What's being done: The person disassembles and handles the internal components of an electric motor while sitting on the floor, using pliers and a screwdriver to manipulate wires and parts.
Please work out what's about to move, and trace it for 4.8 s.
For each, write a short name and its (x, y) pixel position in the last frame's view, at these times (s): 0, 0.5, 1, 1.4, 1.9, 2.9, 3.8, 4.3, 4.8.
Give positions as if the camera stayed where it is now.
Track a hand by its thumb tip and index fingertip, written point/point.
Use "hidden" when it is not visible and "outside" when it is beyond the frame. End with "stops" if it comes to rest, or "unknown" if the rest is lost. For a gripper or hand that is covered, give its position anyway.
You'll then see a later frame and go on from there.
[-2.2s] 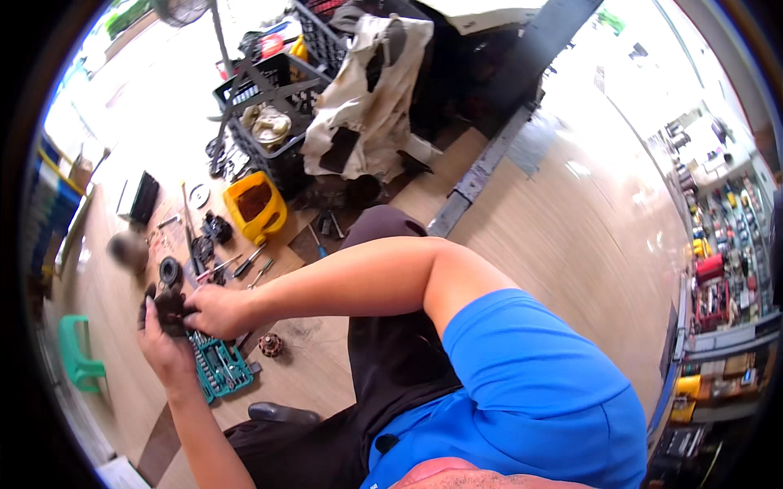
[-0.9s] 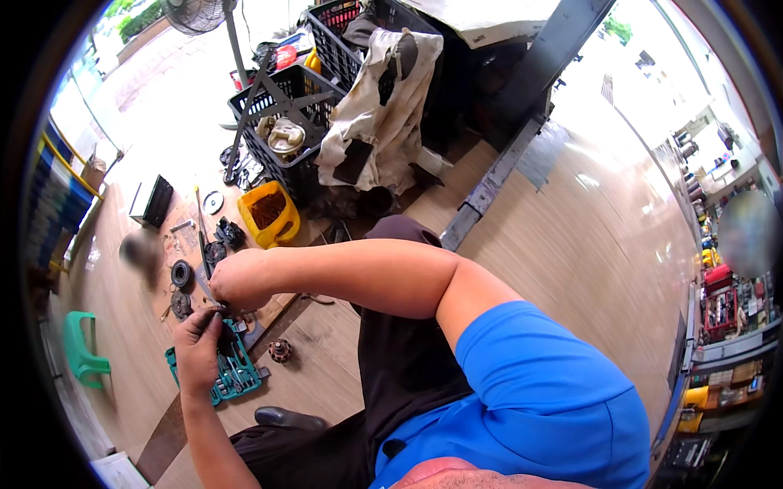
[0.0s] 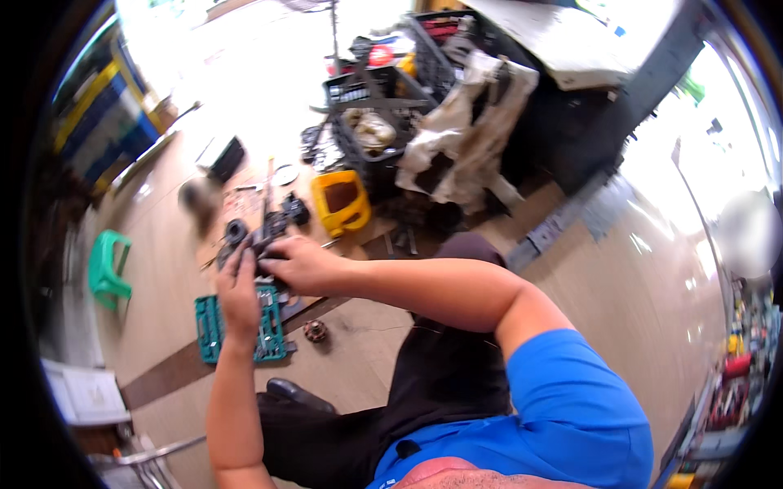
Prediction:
thin copper wire bundle: (254, 249) (249, 258) (242, 255) (254, 265) (289, 266) (251, 259) (266, 252) (270, 242) (248, 262)
left hand: (253, 252)/(257, 237) (230, 241)/(237, 223) (216, 240)/(230, 228) (225, 252)/(247, 246) (286, 282)/(293, 273) (224, 245)/(240, 235) (269, 262)/(276, 253) (268, 260)/(272, 246) (230, 245)/(239, 226)
right hand: (265, 262)/(264, 263) (266, 271)/(273, 283) (261, 276)/(266, 278) (291, 280)/(297, 271) (288, 257)/(298, 256) (272, 287)/(282, 284) (271, 254)/(272, 266) (273, 237)/(272, 252) (264, 278)/(265, 281)

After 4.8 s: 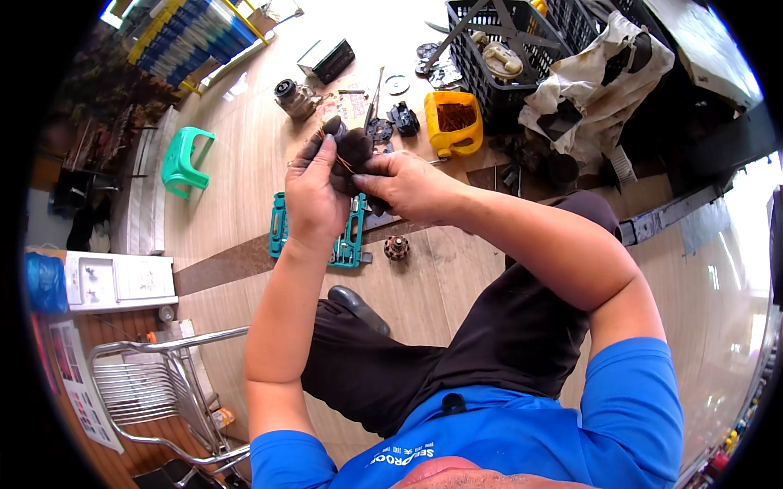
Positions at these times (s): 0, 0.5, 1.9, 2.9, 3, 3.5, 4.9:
thin copper wire bundle: (344, 163) (368, 157) (339, 168) (381, 166) (370, 151) (334, 150) (361, 154)
left hand: (325, 140)/(341, 122) (348, 165)/(369, 167) (312, 139)/(333, 126) (378, 178)/(387, 173) (367, 160)/(381, 153) (314, 128)/(328, 115) (358, 168)/(361, 158)
right hand: (358, 183)/(358, 187) (393, 174)/(402, 170) (357, 187)/(359, 196) (385, 158)/(397, 167) (378, 159)/(380, 170) (349, 167)/(345, 172) (370, 154)/(378, 152)

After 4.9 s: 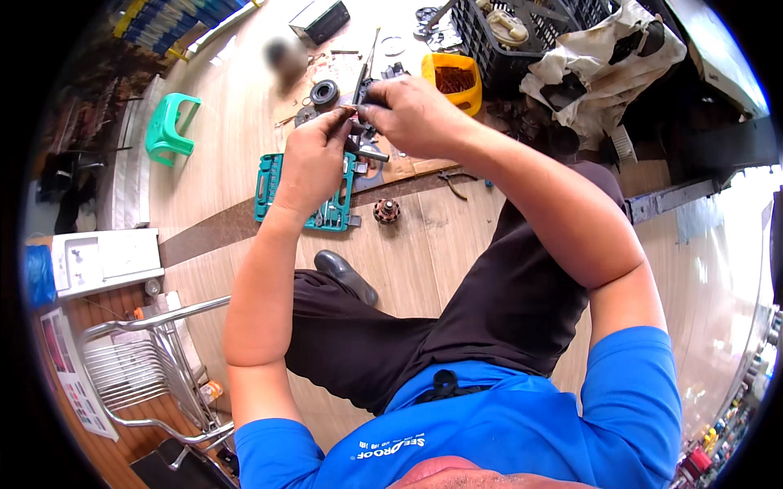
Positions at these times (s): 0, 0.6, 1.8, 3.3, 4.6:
thin copper wire bundle: (351, 109) (347, 108) (340, 103) (333, 117) (319, 96)
left hand: (348, 124)/(352, 114) (339, 102)/(355, 96) (331, 111)/(343, 105) (319, 108)/(331, 105) (305, 91)/(324, 84)
right hand: (362, 109)/(370, 107) (362, 126)/(360, 133) (361, 137)/(371, 125) (364, 142)/(367, 141) (343, 128)/(352, 129)

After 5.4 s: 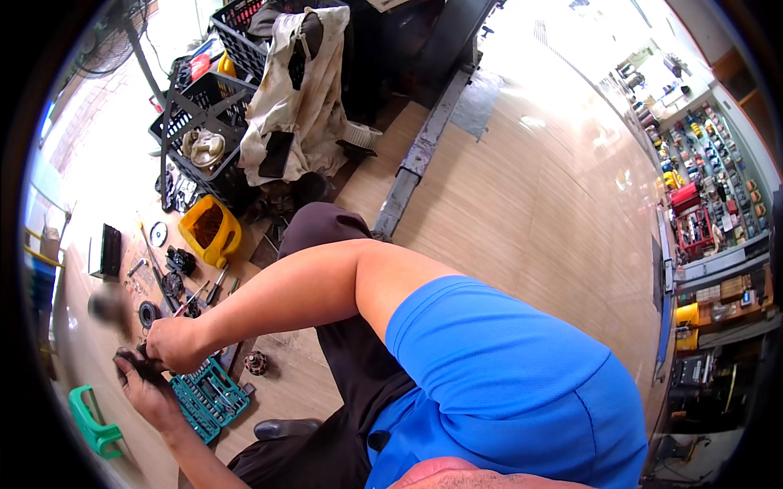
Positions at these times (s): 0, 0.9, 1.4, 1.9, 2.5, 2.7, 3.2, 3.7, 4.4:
thin copper wire bundle: (137, 356) (134, 360) (135, 346) (136, 343) (127, 341) (128, 344) (129, 345) (131, 371) (143, 340)
left hand: (119, 360)/(127, 348) (116, 363)/(122, 350) (120, 346)/(128, 336) (123, 343)/(130, 329) (113, 346)/(121, 333) (110, 347)/(118, 336) (108, 350)/(115, 332) (109, 353)/(116, 347) (120, 339)/(126, 329)
right hand: (161, 369)/(169, 362) (157, 376)/(164, 366) (155, 366)/(163, 359) (158, 357)/(168, 347) (147, 354)/(154, 347) (144, 357)/(155, 352) (149, 357)/(154, 351) (156, 365)/(159, 361) (157, 349)/(167, 341)

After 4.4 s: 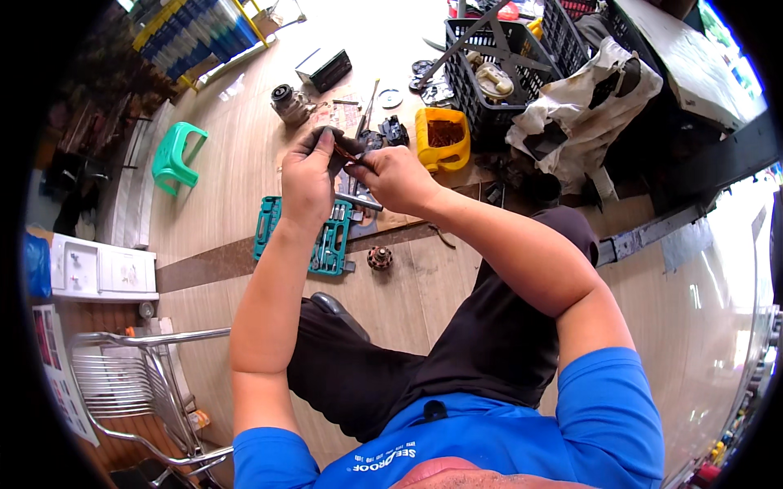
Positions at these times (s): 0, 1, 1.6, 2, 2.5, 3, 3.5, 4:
left hand: (328, 130)/(342, 130) (333, 133)/(344, 134) (331, 134)/(343, 133) (339, 135)/(350, 138) (337, 135)/(352, 136) (338, 137)/(352, 142) (311, 126)/(328, 129) (319, 129)/(334, 136)
right hand: (350, 172)/(361, 175) (348, 169)/(356, 182) (353, 166)/(352, 169) (356, 170)/(353, 165) (350, 167)/(345, 172) (347, 170)/(347, 171) (352, 150)/(345, 170) (347, 174)/(360, 179)

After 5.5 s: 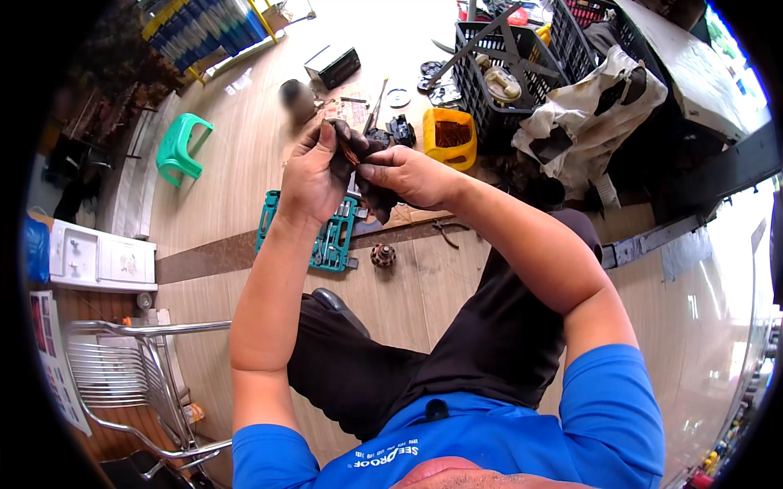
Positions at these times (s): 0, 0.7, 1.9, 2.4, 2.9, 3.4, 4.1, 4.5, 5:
thin copper wire bundle: (349, 153) (336, 149) (360, 158) (353, 149) (365, 180) (357, 160) (353, 157) (359, 164) (361, 153)
left hand: (320, 124)/(342, 131) (306, 120)/(325, 124) (347, 161)/(350, 155) (345, 149)/(350, 153) (355, 201)/(360, 196) (349, 160)/(351, 160) (343, 158)/(347, 162) (354, 166)/(356, 169) (354, 154)/(364, 162)
right hand: (357, 169)/(362, 190) (364, 154)/(356, 170) (371, 160)/(372, 158) (361, 155)/(359, 158) (378, 180)/(378, 171) (367, 167)/(371, 164) (360, 164)/(355, 160) (364, 169)/(362, 167) (368, 159)/(369, 150)

